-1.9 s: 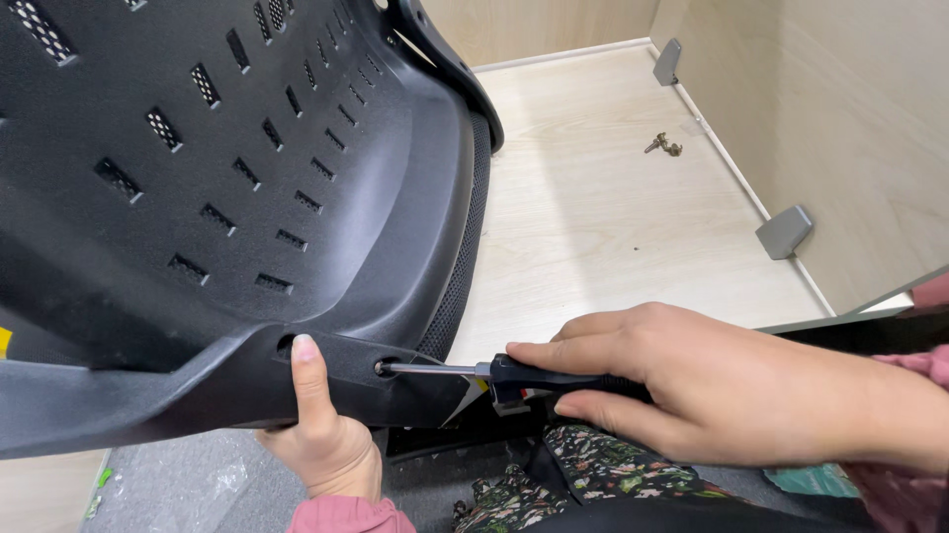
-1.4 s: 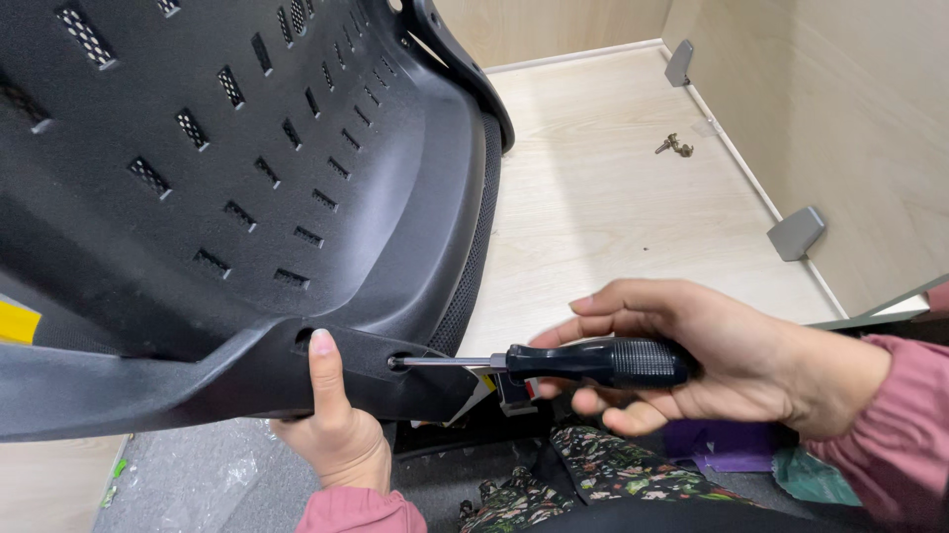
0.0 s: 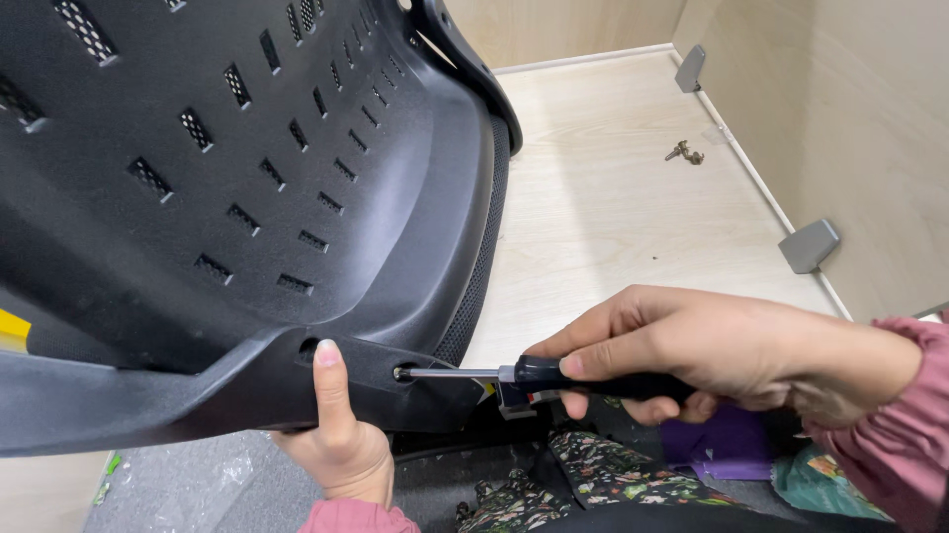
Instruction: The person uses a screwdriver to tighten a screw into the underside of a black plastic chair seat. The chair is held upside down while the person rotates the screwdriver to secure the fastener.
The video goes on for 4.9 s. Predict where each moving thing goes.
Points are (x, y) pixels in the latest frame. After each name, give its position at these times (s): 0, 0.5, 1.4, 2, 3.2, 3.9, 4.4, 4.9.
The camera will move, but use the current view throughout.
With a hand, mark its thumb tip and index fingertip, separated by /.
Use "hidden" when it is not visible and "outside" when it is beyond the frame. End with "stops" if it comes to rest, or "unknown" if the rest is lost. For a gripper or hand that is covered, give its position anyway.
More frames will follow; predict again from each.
left hand: (328, 350)/(292, 324) (336, 351)/(308, 329) (335, 352)/(310, 335) (334, 349)/(306, 330) (321, 350)/(291, 330) (319, 352)/(299, 324) (328, 355)/(310, 331) (332, 355)/(313, 331)
right hand: (576, 368)/(528, 362) (578, 402)/(519, 361) (581, 360)/(544, 369) (577, 351)/(549, 349) (571, 347)/(533, 317) (580, 404)/(525, 355) (601, 341)/(571, 385) (569, 395)/(527, 358)

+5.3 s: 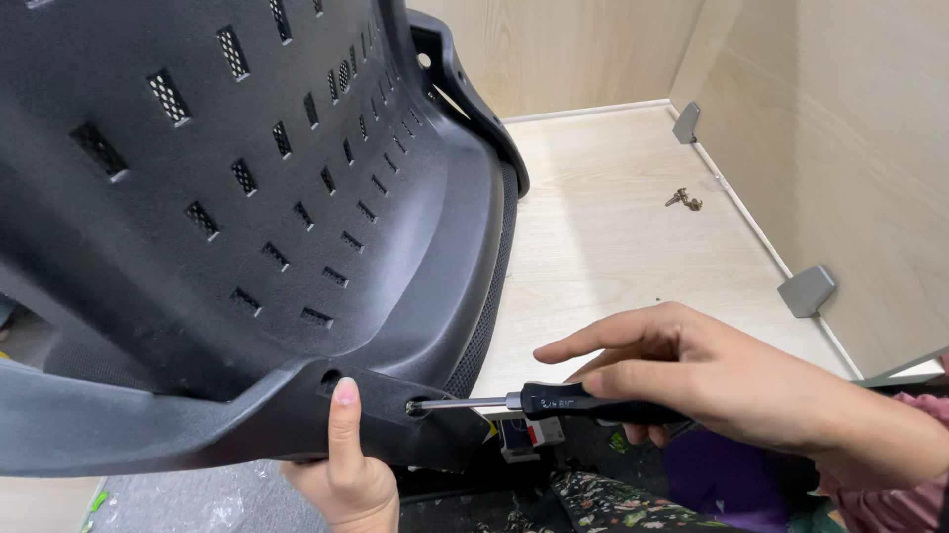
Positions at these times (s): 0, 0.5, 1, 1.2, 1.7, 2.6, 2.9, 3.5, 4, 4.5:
black-handled screwdriver: (555, 401) (560, 412) (549, 386) (549, 388) (560, 400) (559, 423) (558, 419) stops
left hand: (345, 385)/(329, 364) (343, 383)/(323, 361) (347, 385)/(329, 365) (347, 385)/(330, 368) (347, 385)/(333, 364) (338, 385)/(322, 364) (340, 383)/(320, 358) (335, 378)/(315, 347) (345, 383)/(314, 349) (337, 378)/(330, 358)
right hand: (584, 385)/(543, 358) (593, 391)/(546, 399) (570, 418)/(535, 379) (571, 416)/(539, 380) (598, 365)/(553, 356) (598, 405)/(553, 416) (593, 386)/(558, 402) (580, 415)/(541, 409) (586, 393)/(547, 367) (597, 413)/(550, 386)

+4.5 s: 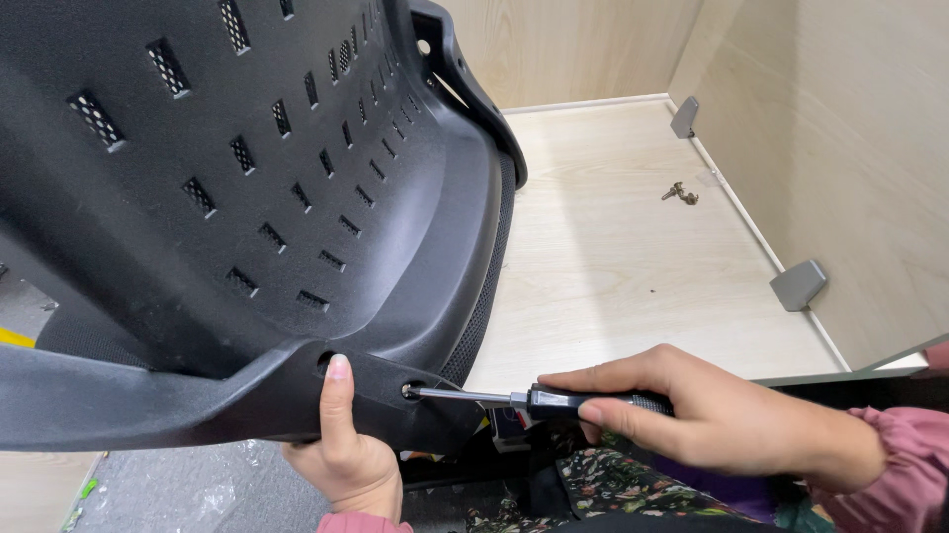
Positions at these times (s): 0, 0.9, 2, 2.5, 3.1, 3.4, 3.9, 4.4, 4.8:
left hand: (336, 365)/(329, 345) (335, 363)/(326, 348) (340, 365)/(322, 341) (334, 366)/(309, 340) (331, 368)/(315, 341) (333, 367)/(317, 341) (340, 371)/(310, 343) (338, 372)/(322, 349) (338, 371)/(325, 348)
right hand: (596, 402)/(549, 375) (582, 412)/(546, 396) (593, 432)/(550, 389) (601, 387)/(554, 387) (587, 428)/(541, 378) (575, 430)/(537, 368) (618, 370)/(569, 395) (622, 391)/(581, 420) (594, 394)/(557, 425)

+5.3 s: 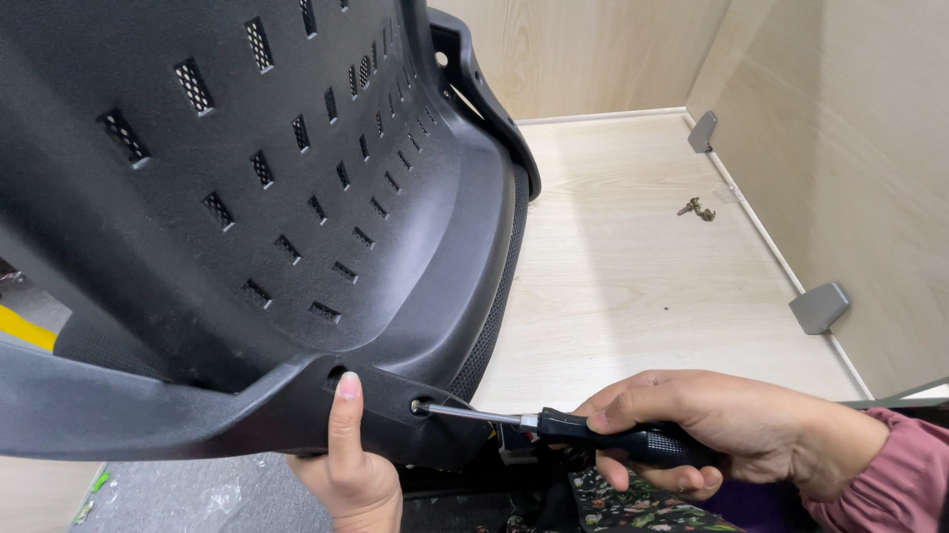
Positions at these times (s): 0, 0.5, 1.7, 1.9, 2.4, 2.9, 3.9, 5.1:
black-handled screwdriver: (568, 428) (555, 445) (564, 430) (562, 440) (561, 442) (559, 410) (553, 430) (573, 444)
right hand: (606, 416)/(579, 444) (573, 488)/(537, 420) (614, 435)/(557, 418) (616, 436)/(556, 440) (578, 486)/(528, 409) (596, 403)/(558, 386) (576, 469)/(534, 403) (621, 421)/(568, 457)

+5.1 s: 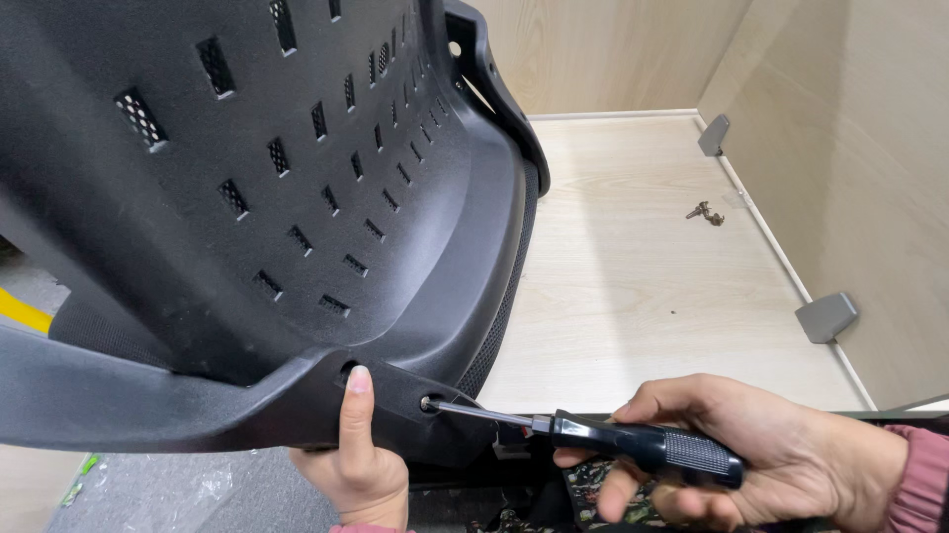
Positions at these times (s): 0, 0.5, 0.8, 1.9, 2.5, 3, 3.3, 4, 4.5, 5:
black-handled screwdriver: (584, 434) (578, 402) (584, 408) (574, 407) (573, 423) (580, 422) (571, 402) (580, 421) stops
left hand: (357, 372)/(352, 357) (361, 364)/(351, 348) (362, 365)/(353, 347) (353, 361)/(348, 345) (355, 363)/(346, 340) (352, 368)/(349, 344) (352, 365)/(349, 343) (358, 361)/(354, 346) (357, 364)/(348, 338) (353, 365)/(337, 339)
right hand: (634, 413)/(578, 446) (616, 437)/(571, 382) (644, 372)/(587, 416) (607, 385)/(557, 403) (601, 468)/(555, 398) (608, 397)/(563, 448) (601, 414)/(570, 403) (638, 398)/(579, 438) (600, 433)/(555, 389) (624, 407)/(585, 401)

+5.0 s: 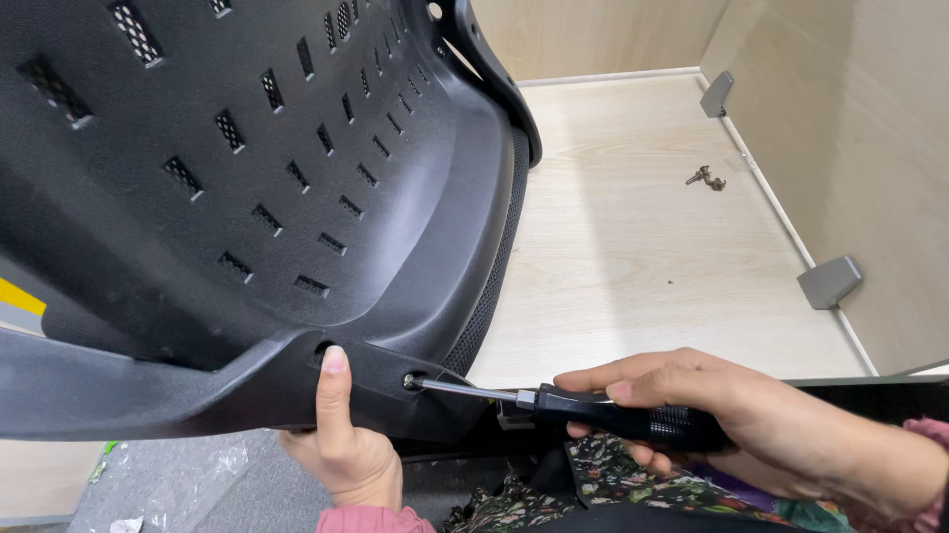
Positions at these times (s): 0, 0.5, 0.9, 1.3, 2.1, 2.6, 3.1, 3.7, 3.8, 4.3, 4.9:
black-handled screwdriver: (569, 407) (572, 414) (567, 407) (579, 380) (545, 424) (563, 442) (561, 429) (554, 394) (555, 394) (566, 383) (558, 372)
left hand: (330, 356)/(315, 329) (333, 347)/(319, 325) (336, 348)/(322, 323) (330, 362)/(302, 329) (288, 368)/(310, 340) (294, 371)/(308, 335) (288, 372)/(331, 343) (289, 366)/(329, 335) (290, 365)/(328, 336) (290, 365)/(351, 355) (284, 380)/(315, 333)
right hand: (613, 395)/(574, 388) (617, 399)/(563, 403) (602, 449)/(548, 388) (608, 411)/(574, 374) (576, 455)/(541, 438) (594, 479)/(554, 450) (594, 441)/(540, 426) (590, 441)/(546, 380) (593, 429)/(554, 367) (622, 364)/(595, 390) (597, 365)/(549, 321)

